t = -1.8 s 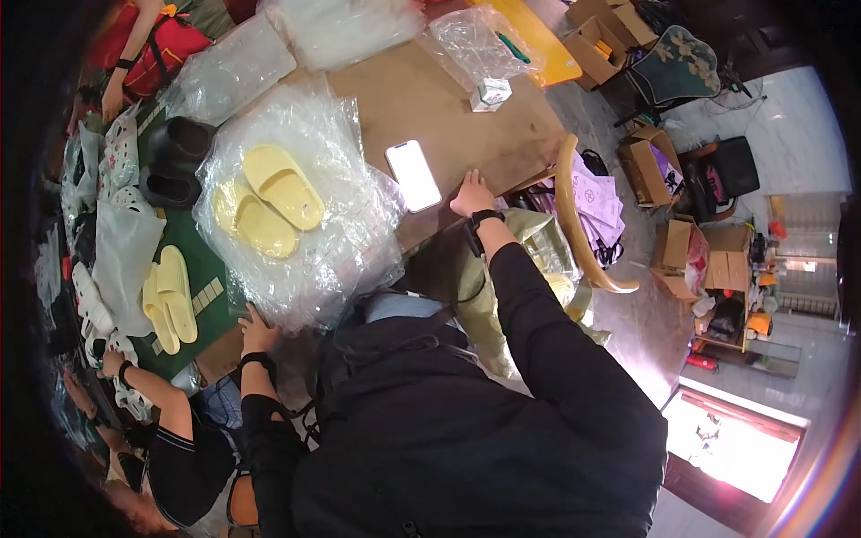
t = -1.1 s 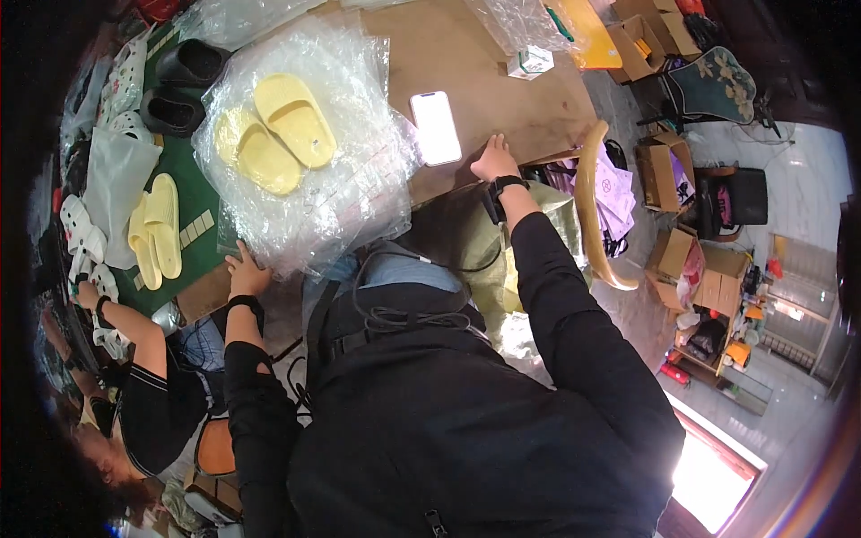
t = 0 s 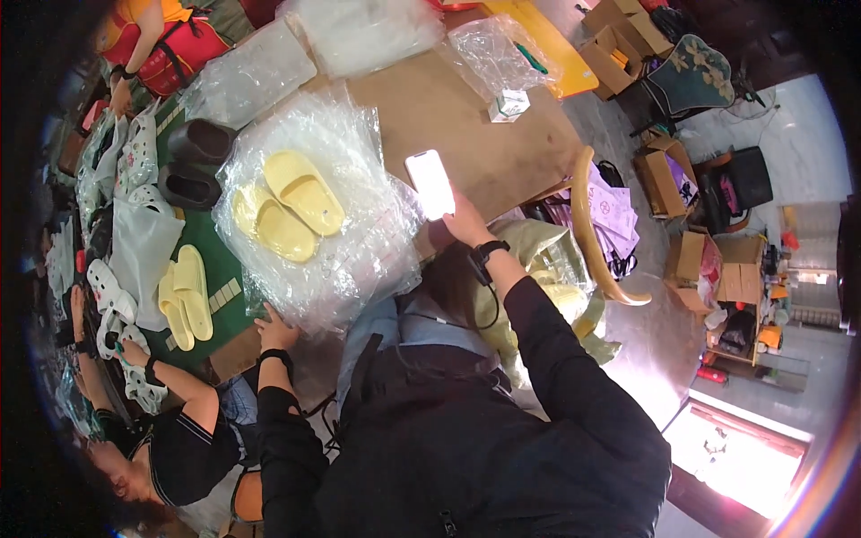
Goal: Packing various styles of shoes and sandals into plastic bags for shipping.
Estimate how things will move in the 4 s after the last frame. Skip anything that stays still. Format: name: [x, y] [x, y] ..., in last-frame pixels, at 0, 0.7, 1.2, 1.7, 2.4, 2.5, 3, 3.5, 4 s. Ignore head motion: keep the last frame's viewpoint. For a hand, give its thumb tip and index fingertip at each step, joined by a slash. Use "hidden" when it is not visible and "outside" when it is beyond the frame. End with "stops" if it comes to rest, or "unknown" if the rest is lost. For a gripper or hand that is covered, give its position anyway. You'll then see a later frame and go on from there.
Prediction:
yellow slides in clear bag: [288, 206] [288, 206] [288, 206] [288, 206] [288, 206] [288, 206] [293, 207] [265, 219] [323, 200]
left hand: [299, 327]/[262, 301] [302, 328]/[263, 305] [301, 332]/[263, 305] [301, 333]/[263, 306] [325, 304]/[292, 265] [336, 302]/[307, 259] [294, 276]/[290, 282] [244, 259]/[275, 245] [356, 290]/[344, 237]
right hand: [440, 212]/[451, 179] [420, 206]/[438, 178] [429, 215]/[461, 185] [427, 213]/[458, 182] [355, 273]/[347, 234] [331, 285]/[314, 242] [325, 294]/[307, 260] [257, 289]/[254, 279] [398, 302]/[409, 276]

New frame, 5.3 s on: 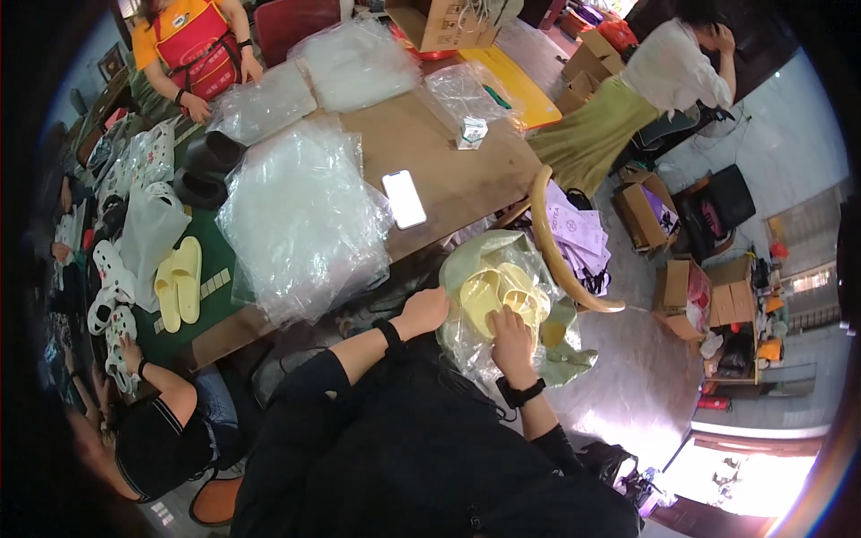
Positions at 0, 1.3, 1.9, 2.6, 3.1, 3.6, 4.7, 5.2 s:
green woven sack: [509, 309] [505, 305] [506, 309] [495, 321] [499, 320] [487, 256] [487, 307] [487, 314]
left hand: [450, 299]/[440, 301] [460, 301]/[448, 304] [321, 291]/[327, 264] [426, 306]/[431, 268] [434, 300]/[434, 301] [453, 301]/[448, 306] [350, 365]/[350, 358] [285, 365]/[274, 348]
right hand: [498, 338]/[493, 318] [471, 338]/[475, 301] [432, 313]/[452, 315] [400, 321]/[407, 312] [480, 394]/[484, 387] [511, 317]/[513, 316] [515, 341]/[504, 340] [442, 315]/[436, 304]

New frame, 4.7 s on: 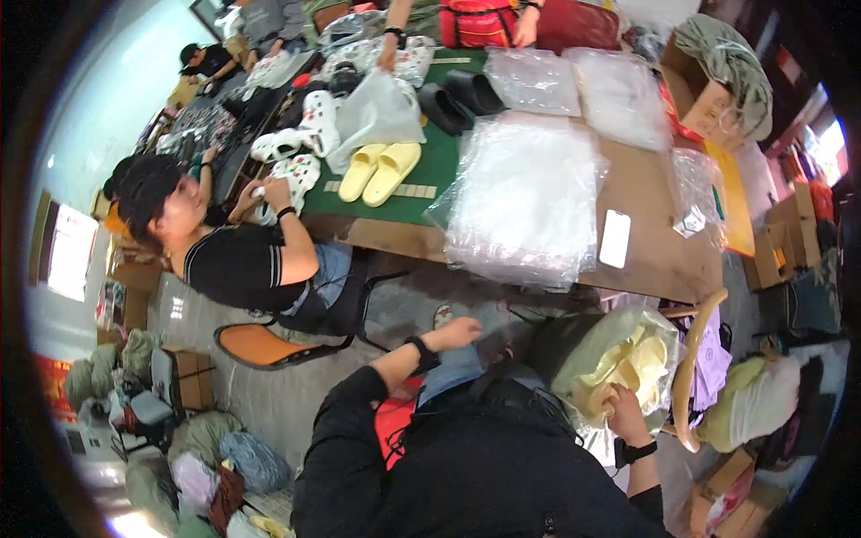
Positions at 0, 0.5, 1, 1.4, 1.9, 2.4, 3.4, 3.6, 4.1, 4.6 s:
red plastic stool: [396, 420] [396, 420] [424, 420] [449, 419] [431, 416] [427, 421] [439, 413] [458, 396] [430, 372] [381, 327]
left hand: [480, 335]/[482, 330] [426, 296]/[426, 276] [418, 270]/[422, 241] [400, 276]/[410, 243] unknown
right hand: [614, 411]/[608, 405] [594, 348]/[597, 336] [514, 371]/[516, 373] [486, 380]/[493, 383] [474, 385]/[487, 391] [468, 395]/[475, 400] [466, 391]/[470, 399] [471, 375]/[474, 381] [486, 305]/[489, 312] [500, 248]/[501, 248]

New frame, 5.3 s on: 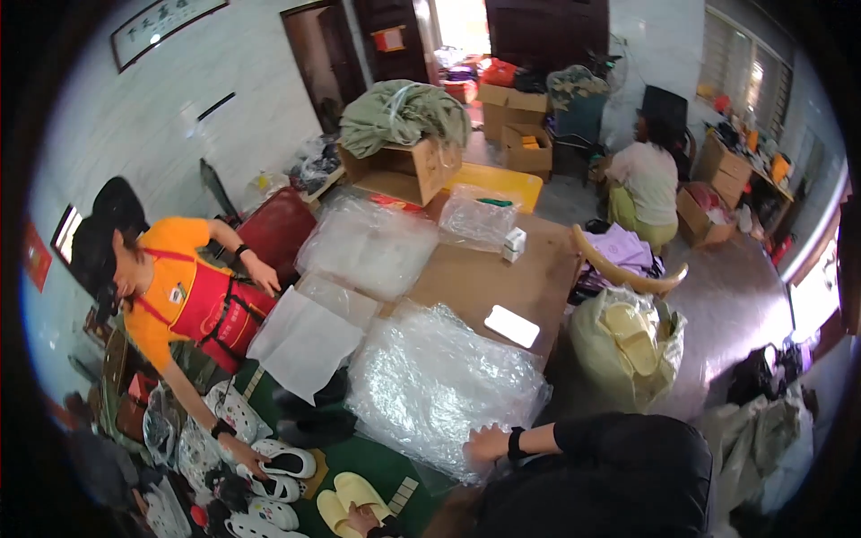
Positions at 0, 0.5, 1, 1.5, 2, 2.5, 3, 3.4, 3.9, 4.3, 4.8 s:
pair of yellow slides: [354, 507] [376, 457] [440, 403] [449, 398] [444, 397] [518, 415] [529, 435] [513, 411] [435, 384] [436, 399] [436, 399]
clear plastic bag: [444, 390] [444, 390] [444, 390] [444, 390] [444, 390] [433, 390] [435, 397] [430, 406] [441, 395] [439, 403] [436, 403]
left hand: [364, 509]/[364, 508] [383, 470]/[381, 460] [440, 401]/[435, 400] [503, 455]/[493, 449] [509, 452]/[500, 438] [482, 445]/[471, 429] [469, 453]/[462, 428] [490, 451]/[492, 422] [507, 444]/[509, 417] [491, 468]/[481, 442] [476, 476]/[463, 469]
right hand: [476, 458]/[470, 448] [475, 458]/[460, 450] [515, 436]/[525, 429] [474, 418]/[462, 416] [449, 405]/[444, 400] [532, 411]/[511, 409] [536, 431]/[523, 428] [517, 421]/[515, 416] [455, 410]/[442, 393] [508, 416]/[494, 404] [502, 388]/[501, 380]

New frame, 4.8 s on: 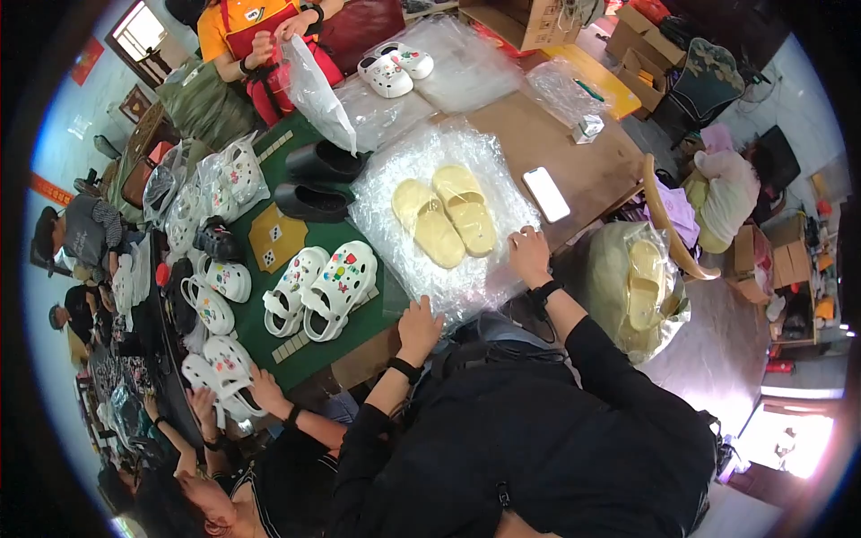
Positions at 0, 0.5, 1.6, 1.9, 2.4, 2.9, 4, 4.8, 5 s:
pair of yellow slides: [444, 215] [446, 229] [438, 257] [452, 292] [558, 251] [603, 202] [502, 137] stops
clear plastic bag: [441, 222] [470, 226] [444, 257] [460, 300] [441, 246] [448, 225] stops
left hand: [434, 315]/[428, 301] [403, 255]/[415, 249] [471, 347]/[474, 349] [377, 315]/[388, 307] [372, 248]/[367, 241] [377, 209]/[370, 204] [327, 317]/[302, 322] [292, 301]/[299, 299] [285, 305]/[286, 301]
right hand: [509, 244]/[512, 237] [450, 248]/[449, 237] [439, 293]/[428, 273] [468, 317]/[453, 304] [561, 280]/[562, 260] [608, 221]/[618, 207] [507, 136]/[506, 130] [457, 289]/[448, 264] [444, 293]/[440, 262]

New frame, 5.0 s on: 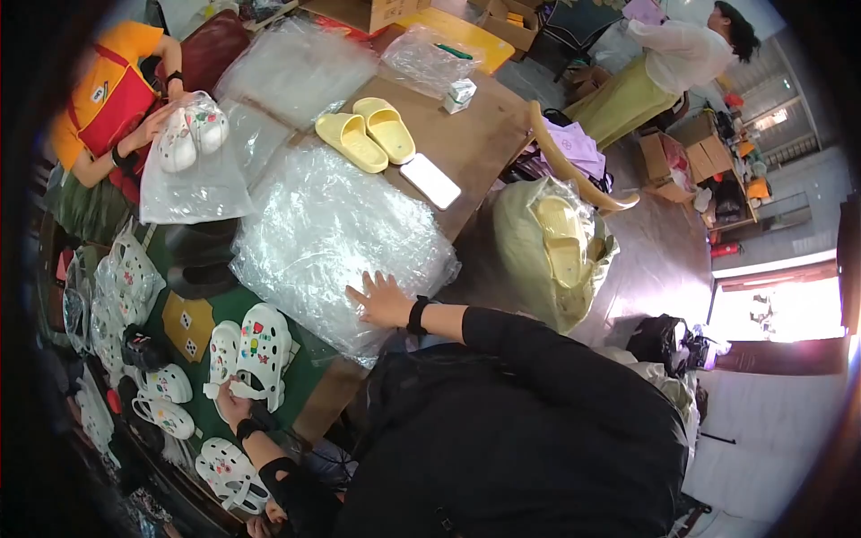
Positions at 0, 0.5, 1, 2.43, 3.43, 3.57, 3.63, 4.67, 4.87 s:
pair of white clogs with charms: [250, 355] [244, 352] [327, 244] [348, 249] [413, 325] [412, 327] [412, 329] [414, 276] [397, 277]
left hand: [227, 383]/[227, 378] [226, 383]/[226, 366] [294, 297]/[297, 271] [398, 338]/[392, 324] [345, 314]/[348, 309] [335, 300]/[336, 297] [331, 291]/[330, 285] [355, 289]/[335, 268] [380, 295]/[367, 266]
right hand: [363, 320]/[347, 290] [375, 316]/[358, 287] [410, 317]/[384, 301] [348, 276]/[341, 262] [452, 309]/[431, 299] [447, 314]/[424, 305] [446, 313]/[422, 303] [418, 303]/[401, 298] [408, 304]/[398, 299]

